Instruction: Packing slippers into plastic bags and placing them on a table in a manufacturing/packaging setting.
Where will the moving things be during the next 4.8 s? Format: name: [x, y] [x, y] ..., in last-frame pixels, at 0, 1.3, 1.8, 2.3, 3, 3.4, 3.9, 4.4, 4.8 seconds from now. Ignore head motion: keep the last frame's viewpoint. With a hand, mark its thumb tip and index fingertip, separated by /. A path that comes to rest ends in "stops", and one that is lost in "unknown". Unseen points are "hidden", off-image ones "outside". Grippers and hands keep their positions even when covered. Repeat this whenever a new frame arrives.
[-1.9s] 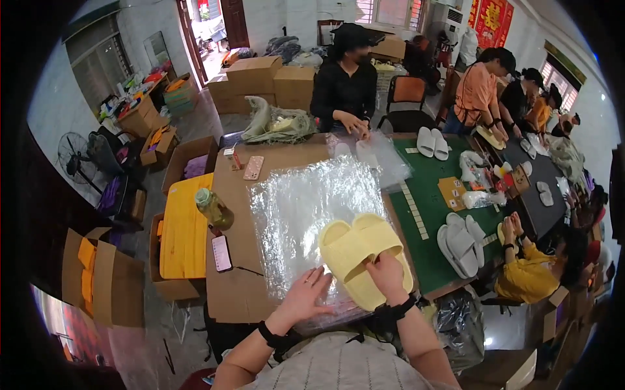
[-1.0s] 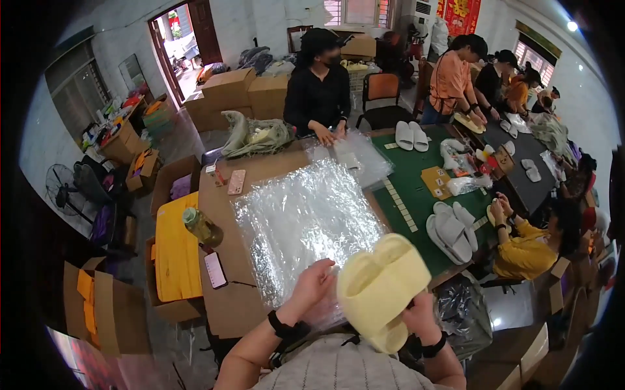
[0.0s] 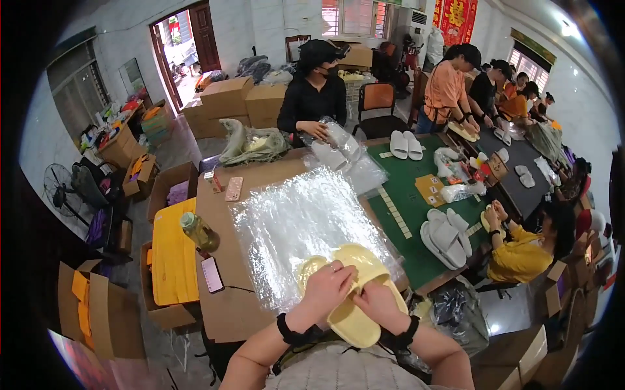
pair of yellow slippers: [352, 288] [310, 241] stops
clear plastic bag: [314, 234] [312, 244] [315, 245] [308, 245] [311, 244] [311, 243] [310, 246] [310, 244] [315, 238]
left hand: [352, 276]/[354, 269] [264, 304]/[273, 288] [279, 300]/[281, 297] [280, 285]/[279, 290] [284, 282]/[285, 288] [285, 282]/[286, 287] [283, 285]/[284, 289] [289, 297]/[295, 282] [302, 305]/[298, 284]
right hand: [352, 294]/[364, 295] [376, 297]/[362, 291] [375, 277]/[373, 276] [444, 335]/[450, 334] [421, 358]/[425, 351] [440, 386]/[436, 376] outside [319, 313]/[309, 294] [341, 290]/[343, 265]

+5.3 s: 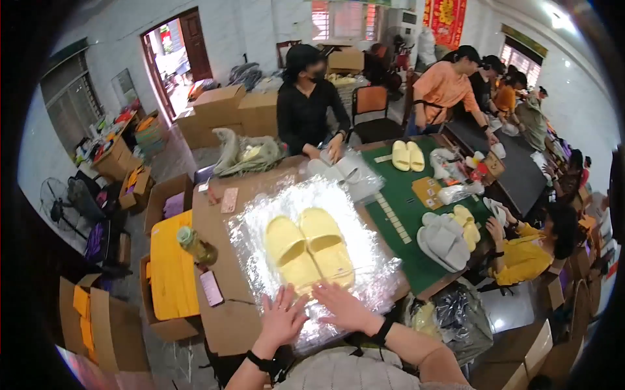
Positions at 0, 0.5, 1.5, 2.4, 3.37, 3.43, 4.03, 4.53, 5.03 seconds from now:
pair of yellow slippers: [309, 253] [300, 252] [412, 251] [442, 309] stops
clear plastic bag: [311, 253] [297, 257] [428, 254] [444, 309] stops
pair of grey slippers: [444, 240] [444, 240] [444, 240] [444, 240] [439, 239] [439, 239] [434, 243] [311, 291] [344, 244]
left hand: [307, 317]/[306, 297] [306, 321]/[307, 299] [293, 328]/[307, 313] [295, 340]/[301, 317] [298, 340]/[302, 323] [294, 343]/[295, 326] [334, 294]/[337, 265] [332, 276]/[330, 254] [333, 310]/[323, 280]
right hand: [320, 317]/[314, 290] [319, 265]/[330, 256] [397, 257]/[398, 261] [431, 315]/[432, 322] [447, 250]/[454, 244] [442, 248]/[447, 244] [442, 247]/[444, 238] [327, 280]/[320, 270] [348, 246]/[355, 242]

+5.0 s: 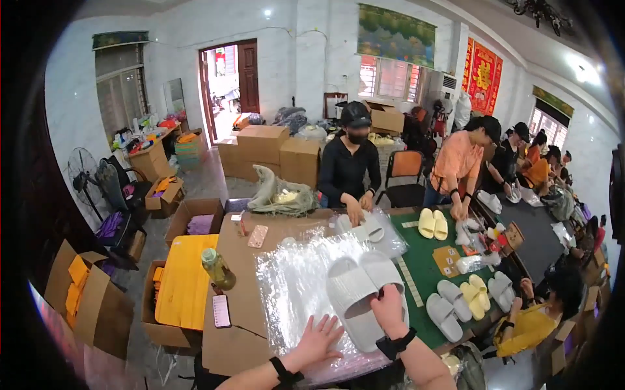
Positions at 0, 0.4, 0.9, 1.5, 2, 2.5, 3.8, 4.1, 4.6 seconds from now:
pair of grey slippers: [366, 295] [340, 305] [375, 283] [387, 295] [425, 320] [383, 357] [339, 300] stops
clear plastic bag: [317, 297] [317, 297] [317, 297] [317, 297] [317, 297] [325, 295] [332, 302] [339, 306] [335, 308]
left hand: [341, 353]/[338, 325] [338, 345]/[339, 329] [337, 351]/[336, 329] [345, 357]/[340, 328] [345, 341]/[340, 313] [344, 325]/[344, 309] [325, 348]/[318, 318] [309, 351]/[301, 325] [294, 347]/[294, 334]
right hand: [369, 298]/[376, 295] [348, 305]/[352, 298] [368, 279]/[375, 277] [386, 287]/[392, 285] [431, 320]/[436, 310] [388, 364]/[391, 355] [356, 350]/[357, 343] [407, 334]/[398, 323] [393, 348]/[382, 343]

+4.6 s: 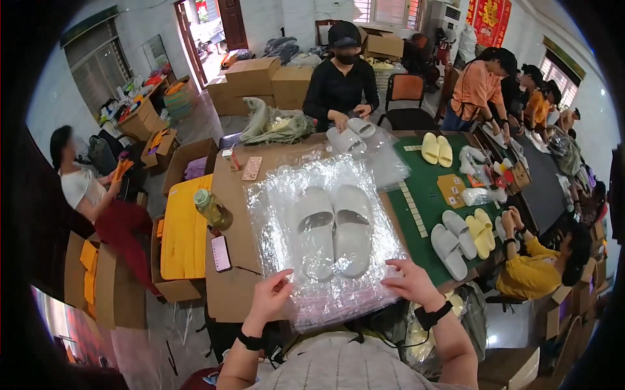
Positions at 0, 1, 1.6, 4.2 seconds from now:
left hand: [291, 286]/[290, 271] [315, 287]/[316, 267] [266, 301]/[263, 279] unknown
right hand: [395, 286]/[384, 281] [374, 266]/[382, 258] [392, 260]/[394, 257] [543, 242]/[553, 269]

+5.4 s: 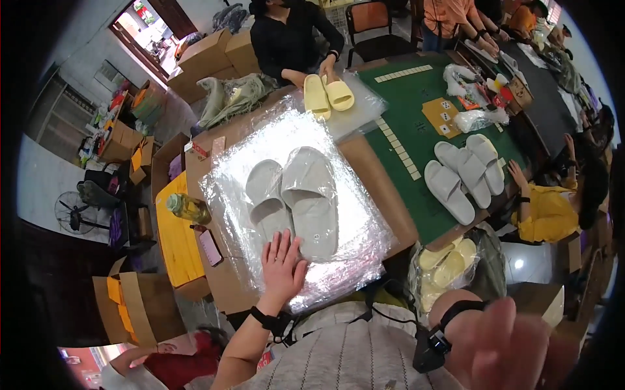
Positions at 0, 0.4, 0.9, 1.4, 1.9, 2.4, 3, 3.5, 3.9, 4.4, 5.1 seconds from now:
pair of grey slippers: [293, 205] [293, 205] [293, 205] [293, 205] [294, 195] [392, 186] [454, 279] hidden hidden hidden hidden
clear plastic bag: [295, 210] [295, 210] [295, 210] [295, 210] [291, 197] [393, 190] [452, 281] hidden hidden hidden hidden
pair of grey slippers: [474, 168] [474, 168] [474, 168] [474, 168] [474, 168] [474, 168] [474, 168] [474, 168] [473, 167] [388, 165] [365, 168]
left hand: [282, 276]/[271, 255] [304, 262]/[298, 240] [307, 266]/[300, 244] [305, 266]/[292, 238] [315, 267]/[305, 241] [302, 261]/[277, 234] [295, 268]/[277, 240] [294, 269]/[276, 241] [298, 274]/[280, 246] [305, 267]/[284, 241] [323, 269]/[289, 232]
right hand: [500, 376]/[507, 371] [401, 204]/[401, 204] [368, 216]/[368, 216] [353, 204]/[355, 198] [290, 196]/[303, 196] [396, 185]/[402, 187] [464, 285]/[464, 289] [478, 200]/[483, 192] [479, 180]/[479, 176] [408, 180]/[410, 167] [367, 154]/[377, 156]

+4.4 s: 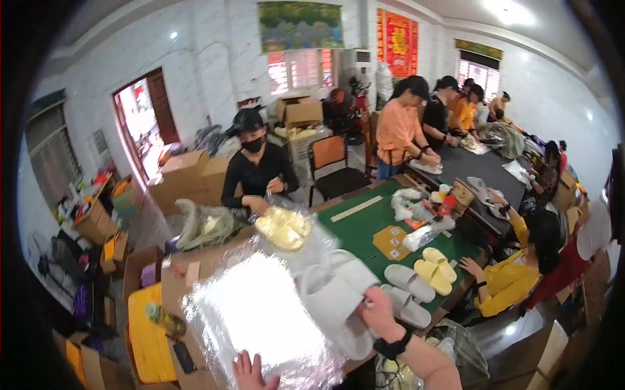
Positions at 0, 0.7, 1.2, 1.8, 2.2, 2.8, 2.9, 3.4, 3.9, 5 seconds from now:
pair of grey slippers: [339, 297] [323, 299] [356, 361] outside [312, 380] [261, 335] [263, 326] [256, 335] stops
clear plastic bag: [259, 322] [259, 322] [259, 322] [257, 322] [256, 323] [255, 330] [257, 329] [260, 333] [267, 333] [271, 335]
left hand: [277, 378]/[257, 356] [294, 379]/[261, 349] [291, 373]/[277, 350] [268, 357]/[268, 344] [275, 366]/[281, 351] [277, 377]/[281, 357] [278, 379]/[284, 359] outside/[250, 370] outside/[257, 388] [241, 377]/[243, 380]
right hand: [358, 305]/[358, 295] [324, 288]/[332, 289] [378, 350]/[381, 345] outside/[330, 387] [319, 382]/[326, 379] [282, 335]/[281, 333] [280, 321]/[280, 324] [298, 385]/[291, 376] [335, 368]/[323, 365] [293, 374]/[285, 361]

